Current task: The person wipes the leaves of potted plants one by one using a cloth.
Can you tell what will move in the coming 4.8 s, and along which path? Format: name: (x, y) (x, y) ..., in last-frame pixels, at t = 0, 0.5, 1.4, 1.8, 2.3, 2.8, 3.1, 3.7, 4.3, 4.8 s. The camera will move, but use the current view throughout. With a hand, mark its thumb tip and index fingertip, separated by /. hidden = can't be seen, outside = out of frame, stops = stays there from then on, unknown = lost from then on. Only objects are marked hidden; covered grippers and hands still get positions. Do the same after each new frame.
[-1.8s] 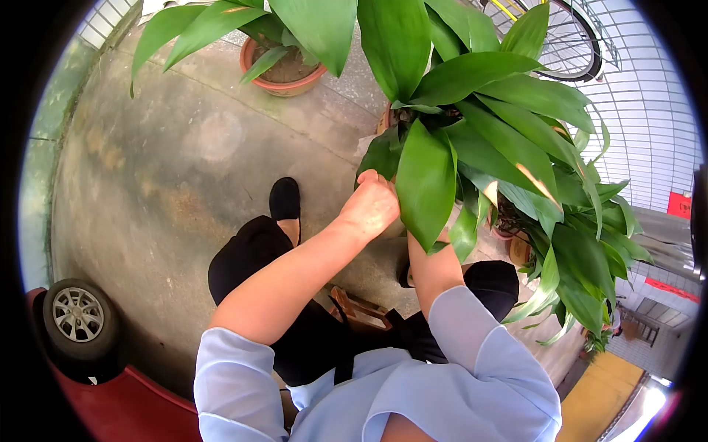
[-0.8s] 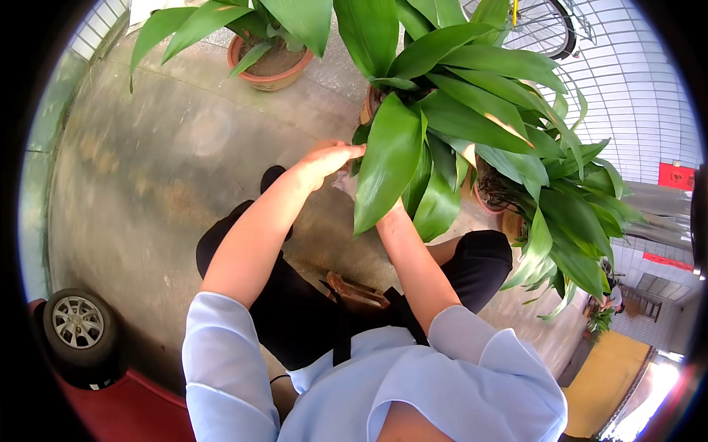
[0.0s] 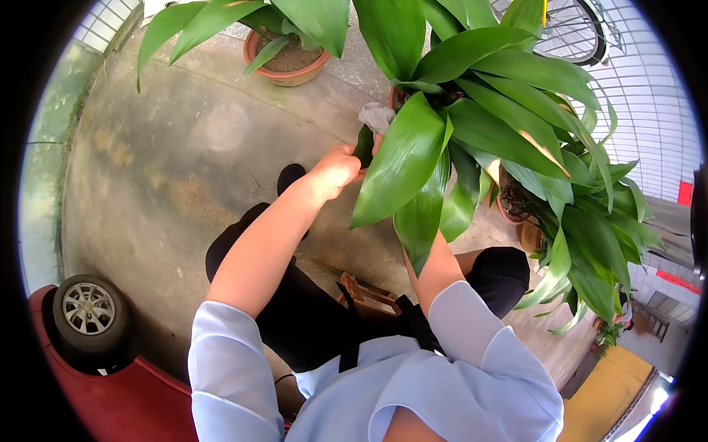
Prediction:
light grey cloth: (376, 117) (356, 145) (352, 210) (393, 277) (490, 281) (579, 236) (544, 217) (524, 212) (487, 199) (482, 226)
left hand: (364, 162)/(375, 157) (351, 133)/(362, 133) (336, 109)/(376, 135) (331, 99)/(341, 123) (469, 151)/(462, 126) (532, 176)/(532, 140) (528, 154)/(528, 122) (523, 139)/(519, 126) (441, 238)/(476, 237) (460, 268)/(484, 257)
right hand: (377, 149)/(381, 139) (357, 163)/(372, 145) (364, 233)/(362, 222) (404, 264)/(390, 271) (530, 284)/(511, 257) (597, 245)/(586, 215) (564, 220)/(545, 193) (551, 201)/(524, 182) (479, 196)/(457, 192) (469, 234)/(458, 230)

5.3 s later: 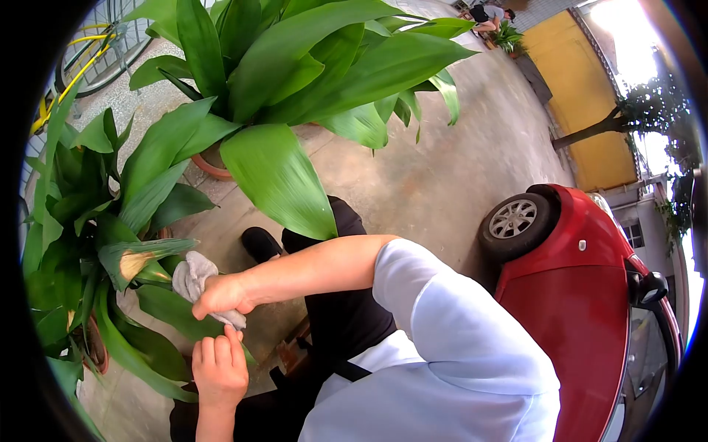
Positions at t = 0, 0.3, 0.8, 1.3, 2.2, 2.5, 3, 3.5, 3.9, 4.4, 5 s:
light grey cloth: (199, 281) (203, 290) (201, 289) (196, 286) (232, 324) (196, 364) (182, 343) (167, 322) (217, 368) (251, 331) (242, 358)
left hand: (234, 338)/(227, 329) (245, 335)/(238, 327) (258, 344)/(251, 334) (202, 375)/(166, 368) (183, 340)/(176, 322) (181, 340)/(174, 323) (181, 352)/(178, 338) (182, 353)/(181, 333) (185, 368)/(185, 344) (187, 358)/(178, 337) (165, 366)/(116, 350)
right hand: (198, 319)/(200, 320) (213, 334)/(218, 333) (208, 327)/(209, 326) (198, 328)/(198, 322) (237, 347)/(228, 333) (218, 397)/(205, 383) (192, 340)/(161, 327) (170, 316)/(154, 323) (245, 365)/(221, 372) (249, 326)/(241, 324) (243, 349)/(229, 342)

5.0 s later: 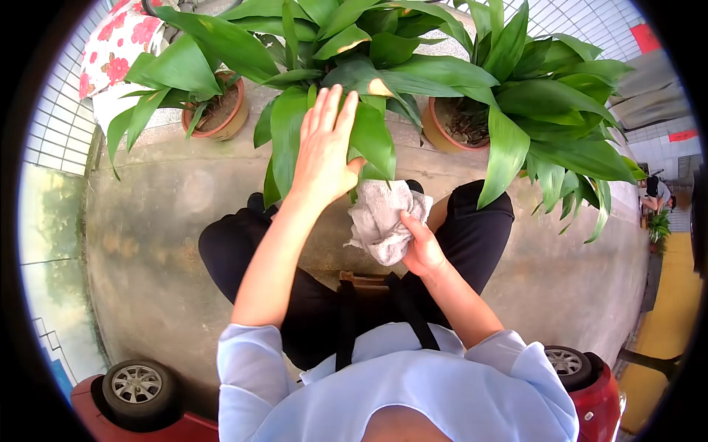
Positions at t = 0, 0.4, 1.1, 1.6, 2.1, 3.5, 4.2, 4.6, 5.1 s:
light grey cloth: (385, 219) (349, 178) (348, 136) (348, 108) (384, 168) (376, 226) (329, 164) (331, 170) (332, 176)
left hand: (349, 151)/(356, 93) (243, 74)/(263, 65) (304, 121)/(317, 119) (339, 188)/(354, 151) (384, 222)/(367, 150) (349, 161)/(352, 158) (345, 185)/(343, 178) (342, 188)/(342, 178) (347, 218)/(351, 188)
right hand: (403, 211)/(386, 202) (365, 165)/(344, 163) (316, 90)/(295, 93) (348, 105)/(336, 108) (411, 139)/(361, 144) (368, 211)/(366, 191) (339, 191)/(339, 175) (315, 153)/(314, 143) (345, 207)/(338, 191)

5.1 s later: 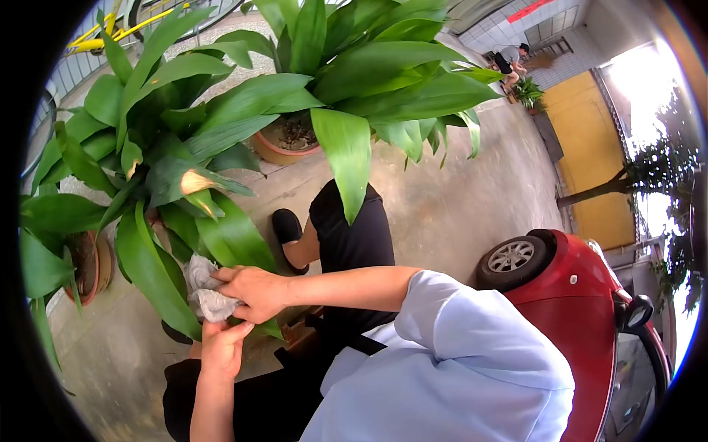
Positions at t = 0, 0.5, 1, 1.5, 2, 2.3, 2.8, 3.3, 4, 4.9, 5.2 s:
light grey cloth: (208, 290) (241, 318) (280, 326) (308, 266) (305, 221) (291, 177) (267, 146) (253, 158) (218, 192) (247, 167) (243, 190)
left hand: (247, 325)/(230, 289) (210, 301)/(223, 287) (209, 294)/(201, 272) (197, 277)/(181, 262) (279, 316)/(292, 313) (169, 212)/(159, 187) (204, 194)/(210, 201) (203, 174)/(209, 174) (172, 188)/(184, 178) (176, 190)/(187, 181) (191, 191)/(201, 185)
right hand: (238, 310)/(222, 299) (276, 340)/(253, 331) (284, 328)/(274, 323) (313, 242)/(291, 249) (326, 188)/(299, 187) (299, 156)/(284, 147) (268, 127)/(259, 129) (253, 140)/(245, 143) (241, 205)/(214, 180) (255, 135)/(235, 154) (244, 210)/(226, 191)

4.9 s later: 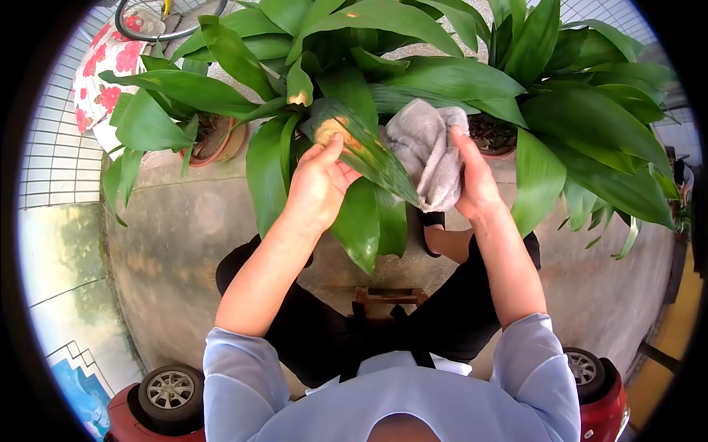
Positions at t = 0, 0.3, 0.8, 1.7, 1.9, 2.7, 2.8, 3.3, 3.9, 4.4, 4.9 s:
light grey cloth: (427, 152) (412, 174) (430, 177) hidden hidden (395, 230) (410, 209) (435, 178) (388, 205) (326, 204) (325, 160)
left hand: (339, 135)/(355, 130) (356, 144)/(369, 142) (367, 162)/(372, 162) (355, 213)/(363, 214) (350, 215)/(359, 215) (355, 227)/(360, 218) (355, 222)/(359, 209) (376, 205)/(376, 185) (359, 211)/(363, 206) (343, 236)/(350, 232) (337, 243)/(344, 245)
right hand: (452, 127)/(421, 131) (402, 196)/(393, 163) (436, 177)/(427, 151) (313, 158)/(323, 149) (313, 156)/(318, 143) (381, 194)/(376, 212) (409, 176)/(393, 192) (450, 154)/(424, 157) (405, 176)/(373, 178) (316, 209)/(314, 182) (303, 134)/(308, 124)

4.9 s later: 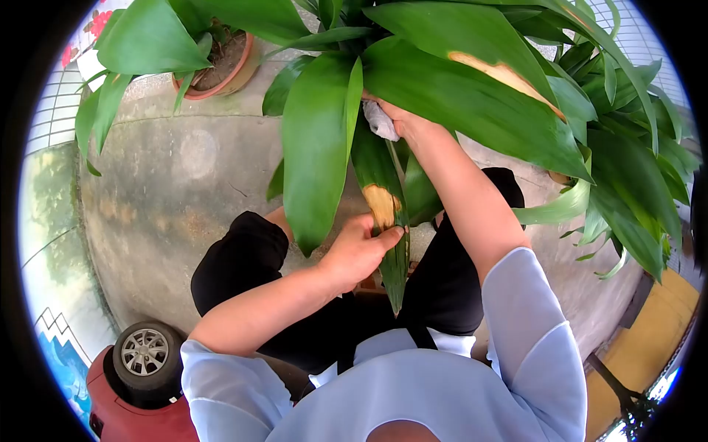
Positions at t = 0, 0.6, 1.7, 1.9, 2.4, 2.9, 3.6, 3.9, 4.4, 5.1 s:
light grey cloth: (379, 119) (387, 138) (414, 195) (425, 206) (450, 252) (483, 271) (470, 286) (470, 314) (562, 210) (426, 165)
left hand: (401, 231)/(406, 232) (397, 236)/(399, 236) (437, 255)/(430, 254) (437, 239)/(430, 252) (409, 160)/(403, 179) (476, 95)/(471, 64) (494, 90)/(483, 75) (454, 102)/(431, 91) (468, 128)/(460, 129) (434, 191)/(437, 180)
right hand: (360, 82)/(366, 71) (372, 127)/(375, 108) (407, 200)/(401, 167) (419, 206)/(415, 177) (442, 251)/(440, 223) (482, 274)/(478, 245) (472, 298)/(468, 281) (476, 321)/(470, 312) (600, 209)/(577, 172) (423, 169)/(417, 138)

